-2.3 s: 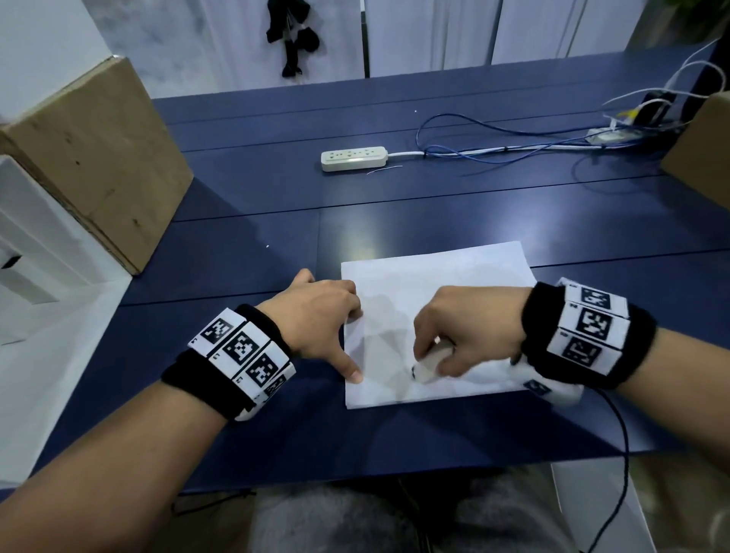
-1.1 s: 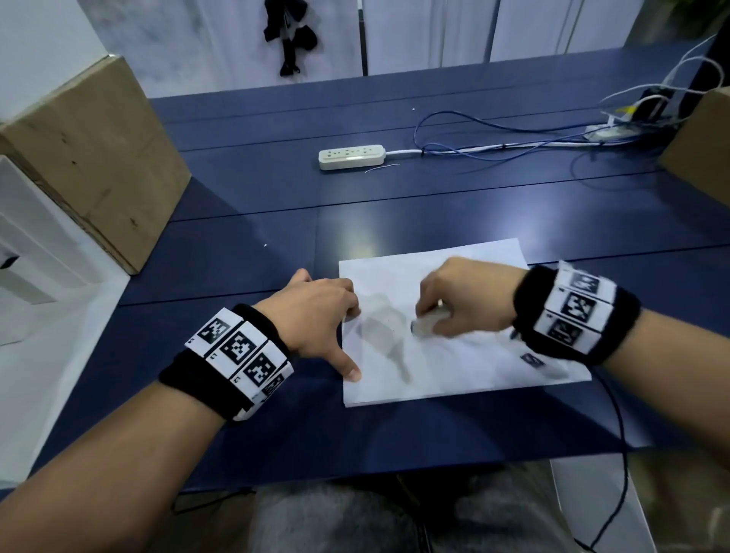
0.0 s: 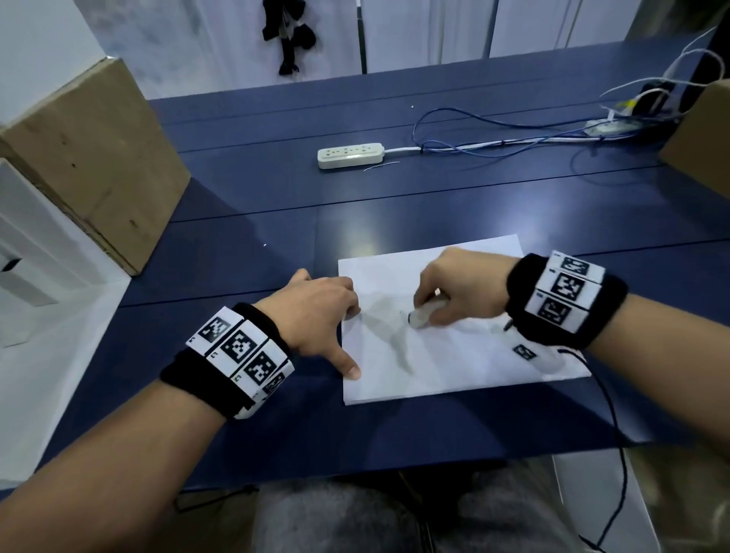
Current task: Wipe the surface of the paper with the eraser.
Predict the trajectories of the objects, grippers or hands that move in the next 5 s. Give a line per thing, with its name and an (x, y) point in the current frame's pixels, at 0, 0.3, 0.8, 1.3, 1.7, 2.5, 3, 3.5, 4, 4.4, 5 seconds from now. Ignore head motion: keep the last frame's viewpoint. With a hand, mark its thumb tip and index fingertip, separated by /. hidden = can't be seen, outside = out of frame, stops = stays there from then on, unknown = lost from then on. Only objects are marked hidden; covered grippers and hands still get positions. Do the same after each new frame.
white eraser: (425, 312) (436, 355) (431, 321) (431, 301) (431, 303) (433, 300) (440, 300) (446, 339) (448, 358) (444, 341) (440, 291)
left hand: (362, 380)/(345, 327) (363, 380)/(368, 321) stops
right hand: (426, 322)/(424, 319) (440, 366)/(426, 357) (432, 327)/(429, 325) (424, 306)/(436, 306) (427, 309)/(430, 305) (430, 309)/(433, 306) (441, 307)/(439, 305) (453, 343)/(437, 338) (453, 370)/(441, 362) (447, 349)/(439, 344) (437, 297)/(445, 298)

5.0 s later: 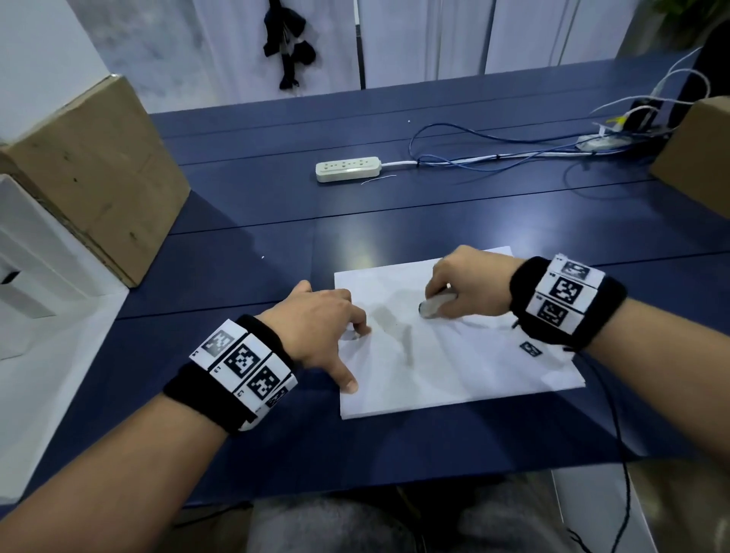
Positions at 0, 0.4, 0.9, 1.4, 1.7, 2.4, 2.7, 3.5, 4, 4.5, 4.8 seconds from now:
white eraser: (435, 304) (437, 305) (448, 341) (448, 356) (436, 306) (446, 332) (457, 358) (458, 357) (454, 338) (452, 309) (457, 332)
left hand: (361, 391)/(365, 334) (360, 392)/(366, 334) (379, 376)/(374, 333) (381, 380)/(369, 345) (379, 382)/(371, 346) (379, 380)/(377, 344) (379, 380)/(371, 348) stops
right hand: (432, 311)/(440, 311) (439, 309)/(449, 314) (462, 345)/(465, 346) (457, 358)/(441, 354) (435, 316)/(440, 314) (447, 341)/(440, 334) (466, 365)/(454, 363) (468, 361)/(457, 360) (454, 345)/(450, 341) (455, 313)/(457, 317) (461, 338)/(452, 337)

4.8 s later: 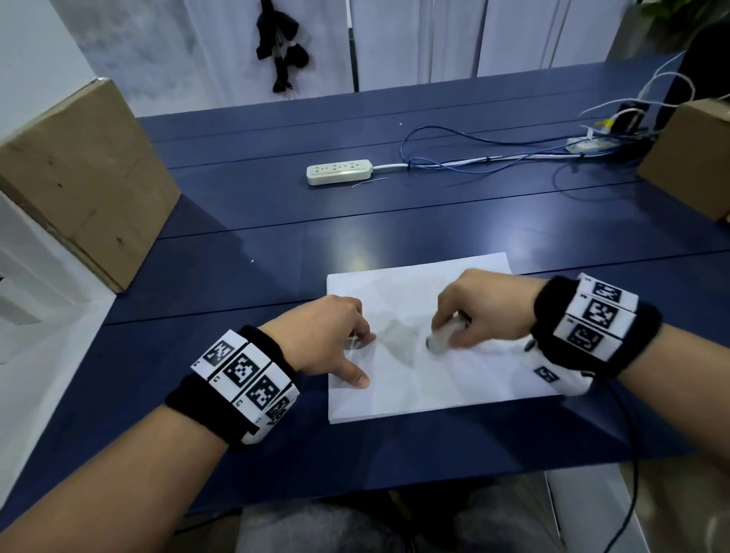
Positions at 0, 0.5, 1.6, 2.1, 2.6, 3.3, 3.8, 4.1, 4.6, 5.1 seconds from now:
white eraser: (445, 335) (442, 306) (448, 366) (443, 313) (439, 309) (435, 315) (445, 317) (447, 374) (503, 300) (474, 269)
left hand: (368, 385)/(357, 354) (367, 384)/(355, 355) (367, 386)/(355, 356) (368, 385)/(352, 355) (367, 384)/(355, 353) (368, 386)/(359, 351) (368, 384)/(355, 353) (370, 384)/(374, 343) (400, 328)/(396, 298) (428, 326)/(416, 292)
right hand: (448, 341)/(440, 340) (444, 309)/(452, 315) (450, 372)/(436, 362) (444, 323)/(438, 320) (442, 313)/(436, 313) (432, 325)/(438, 323) (445, 325)/(443, 322) (452, 375)/(433, 371) (501, 308)/(489, 302) (474, 278)/(467, 270)

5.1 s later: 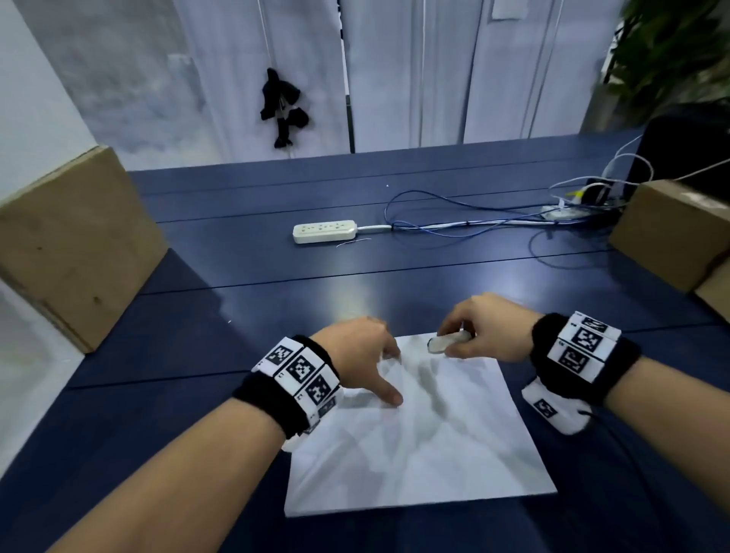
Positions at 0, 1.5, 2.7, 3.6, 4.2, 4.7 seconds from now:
white eraser: (448, 341) (430, 348) (432, 352) (436, 334) (450, 386) (456, 383)
right hand: (448, 352)/(442, 341) (437, 358)/(424, 349) (439, 365)/(428, 357) (440, 347)/(427, 339) (458, 390)/(439, 383) (463, 393)/(445, 386)

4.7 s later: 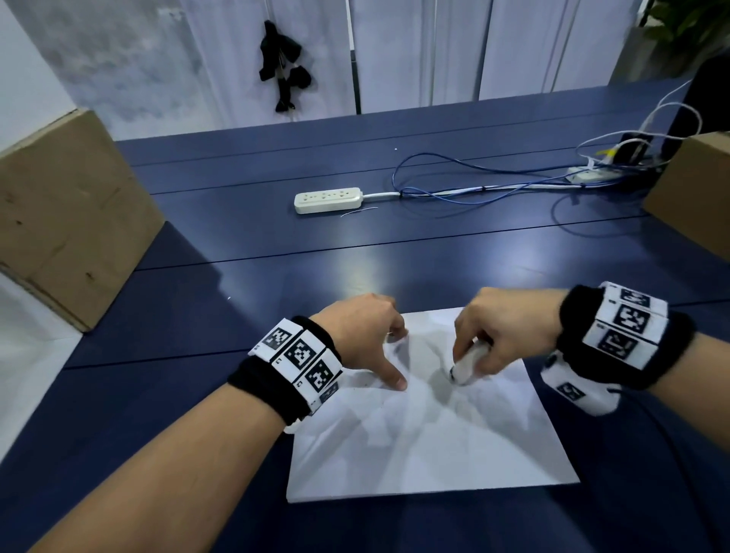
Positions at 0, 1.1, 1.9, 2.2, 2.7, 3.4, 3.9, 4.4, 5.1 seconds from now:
white eraser: (469, 363) (456, 327) (461, 313) (457, 312) (460, 307) (460, 335) (458, 308) (461, 321) (461, 314)
left hand: (406, 386)/(392, 343) (404, 384)/(392, 341) (405, 385)/(393, 342) (405, 386)/(392, 342) (404, 387)/(390, 342) (404, 385)/(393, 341) (404, 385)/(391, 342) (404, 384)/(394, 341) (408, 383)/(405, 331)
right hand: (476, 374)/(457, 366) (464, 337)/(452, 330) (464, 328)/(457, 320) (460, 324)/(452, 317) (461, 317)/(451, 311) (465, 343)/(452, 336) (460, 318)/(450, 312) (467, 331)/(447, 323) (463, 323)/(447, 315)

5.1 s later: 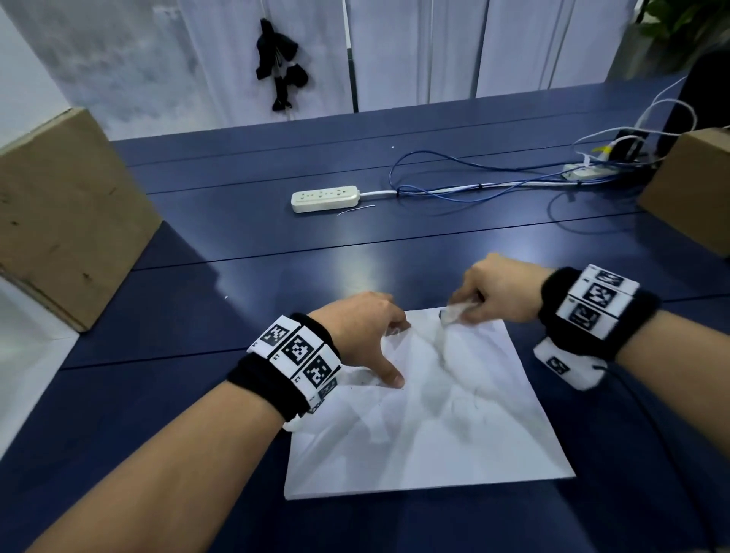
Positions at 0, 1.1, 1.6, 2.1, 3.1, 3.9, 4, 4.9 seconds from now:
white eraser: (457, 311) (464, 342) (463, 304) (462, 309) (478, 347) (480, 348) (466, 324) (481, 342)
left hand: (404, 380)/(402, 329) (403, 383)/(411, 337) (407, 381)/(423, 329) (410, 377)/(422, 332) (419, 368)/(409, 337) (420, 367)/(413, 334) (421, 368)/(411, 335) (424, 364)/(448, 303)
right hand: (459, 321)/(443, 313) (465, 348)/(444, 337) (459, 314)/(449, 306) (463, 317)/(448, 307) (481, 355)/(458, 343) (483, 356)/(458, 344) (472, 329)/(452, 319) (484, 351)/(461, 341)

